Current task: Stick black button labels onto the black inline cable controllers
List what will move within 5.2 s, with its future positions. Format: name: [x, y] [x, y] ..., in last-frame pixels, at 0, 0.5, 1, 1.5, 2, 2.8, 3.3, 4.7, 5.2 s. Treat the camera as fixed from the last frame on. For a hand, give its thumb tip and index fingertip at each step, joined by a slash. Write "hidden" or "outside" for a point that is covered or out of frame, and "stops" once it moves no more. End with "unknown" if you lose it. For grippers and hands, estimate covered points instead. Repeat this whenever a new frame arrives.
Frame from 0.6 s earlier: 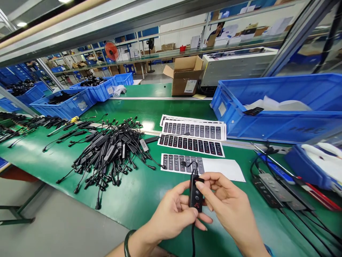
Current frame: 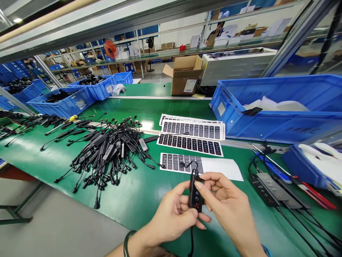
black inline cable controller: [196, 193] [200, 197] [203, 195] [293, 156] hidden hidden hidden hidden hidden
black inline cable controller: hidden hidden hidden hidden hidden hidden [112, 126] [210, 194] [210, 195]
black button label: [199, 164] [199, 164] [199, 164] [199, 164] [199, 164] [217, 167] [234, 170] [217, 195] [216, 196]
left hand: [209, 216]/[201, 185] [214, 223]/[211, 205] [210, 198]/[215, 202] [190, 187]/[192, 172] [162, 157]/[163, 151] [152, 136]/[149, 132] [113, 119]/[118, 118] [225, 219]/[218, 185] [223, 215]/[216, 186]
right hand: [195, 180]/[202, 176] [191, 191]/[192, 179] [203, 190]/[196, 169] [296, 164]/[284, 153] [204, 157]/[204, 158] unknown

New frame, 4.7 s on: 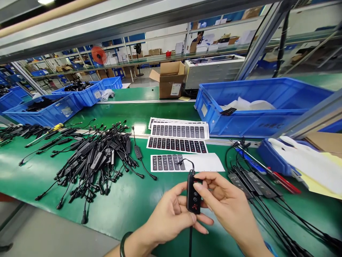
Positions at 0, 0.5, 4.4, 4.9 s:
right hand: [195, 184]/[194, 181] [194, 184]/[192, 181] [193, 167]/[187, 163] [183, 155]/[180, 152]

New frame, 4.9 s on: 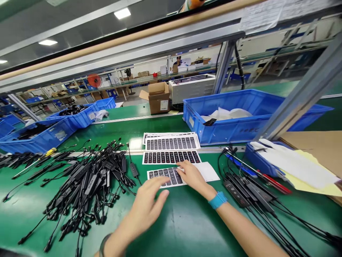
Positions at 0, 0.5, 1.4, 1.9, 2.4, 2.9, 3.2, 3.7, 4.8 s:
black inline cable controller: [134, 170] [134, 170] [174, 188] [179, 193] [179, 192] [179, 193] [179, 194] [179, 195] [195, 186]
black button label: [178, 176] [198, 164] [183, 190] [181, 195] [181, 194] [181, 196] [182, 197] [181, 197] [195, 187]
left hand: [168, 195]/[171, 180] [162, 186]/[162, 181] [184, 202]/[179, 185] [186, 208]/[185, 189] [186, 208]/[186, 190] [186, 206]/[185, 189] [188, 207]/[186, 190] [188, 207]/[185, 192] [181, 198]/[182, 192]
right hand: [179, 169]/[175, 166] [203, 160]/[204, 161] [183, 180]/[186, 180] [179, 184]/[182, 185] [179, 184]/[182, 185] [179, 185]/[181, 185] [179, 186]/[181, 186] [180, 186]/[184, 177] [196, 177]/[191, 166]

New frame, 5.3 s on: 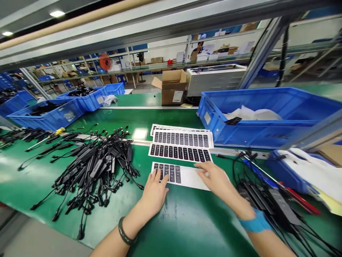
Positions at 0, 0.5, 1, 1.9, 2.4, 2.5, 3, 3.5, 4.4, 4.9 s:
black inline cable controller: [129, 154] [129, 154] [123, 138] [193, 193] [193, 195] [193, 195] [193, 195] [192, 196] [188, 196] [268, 174]
black button label: [178, 174] [188, 175] [200, 175] [195, 193] [195, 194] [195, 194] [195, 195] [194, 195] [189, 195] hidden
left hand: [165, 189]/[169, 176] [146, 163]/[146, 159] [128, 139]/[132, 138] [201, 211]/[196, 190] [200, 210]/[196, 189] [200, 210]/[196, 189] [202, 211]/[197, 190] [201, 207]/[196, 189] [194, 194]/[195, 201] [153, 175]/[152, 164]

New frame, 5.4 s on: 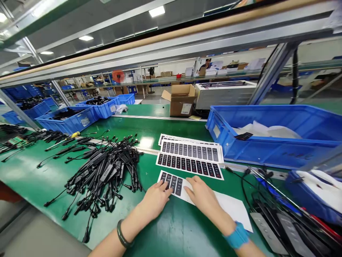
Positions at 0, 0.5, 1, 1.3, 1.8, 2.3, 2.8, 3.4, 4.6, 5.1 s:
black inline cable controller: hidden hidden [108, 168] [158, 167] [197, 205] [197, 207] [197, 207] [196, 206] hidden hidden
black button label: [178, 187] [197, 187] [198, 195] [206, 193] [198, 208] [199, 210] [197, 211] [197, 209] hidden hidden
left hand: [168, 198]/[173, 191] [136, 162]/[136, 159] [113, 170]/[110, 169] [163, 173]/[161, 171] [206, 225]/[200, 204] [206, 223]/[200, 204] [206, 220]/[200, 205] [207, 221]/[199, 205] [163, 198]/[170, 188] [163, 198]/[168, 196]
right hand: [189, 184]/[186, 182] [206, 189]/[207, 187] [207, 196]/[208, 193] [214, 192]/[215, 190] [200, 195]/[202, 196] [199, 196]/[201, 197] [198, 197]/[199, 197] [196, 198]/[202, 191] [272, 199]/[272, 192] [174, 179]/[174, 182]

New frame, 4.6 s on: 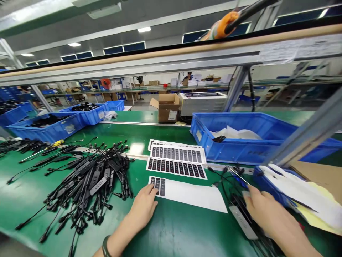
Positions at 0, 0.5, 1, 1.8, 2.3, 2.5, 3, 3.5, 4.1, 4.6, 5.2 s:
black inline cable controller: hidden hidden [97, 181] [179, 203] [182, 206] [182, 206] [182, 207] [182, 207] [182, 208] [182, 210] [214, 197]
black button label: [162, 187] [162, 187] [190, 191] [185, 206] [184, 211] [184, 211] [184, 212] [183, 213] [183, 213] [181, 212] [213, 199]
left hand: [153, 202]/[159, 192] [153, 203]/[158, 200] [100, 182]/[99, 180] [188, 219]/[182, 199] [190, 224]/[184, 199] [191, 224]/[184, 199] [189, 224]/[183, 199] [189, 221]/[184, 199] [190, 223]/[184, 201] [187, 210]/[189, 217] [187, 223]/[186, 207]
right hand: [243, 191]/[243, 186] [163, 182]/[163, 186] [195, 190]/[197, 188] [185, 193]/[186, 193] [183, 196]/[183, 195] [183, 196]/[183, 196] [183, 196]/[184, 196] [183, 197]/[183, 196] [180, 203]/[186, 191] [186, 195]/[178, 194] [216, 188]/[210, 174]

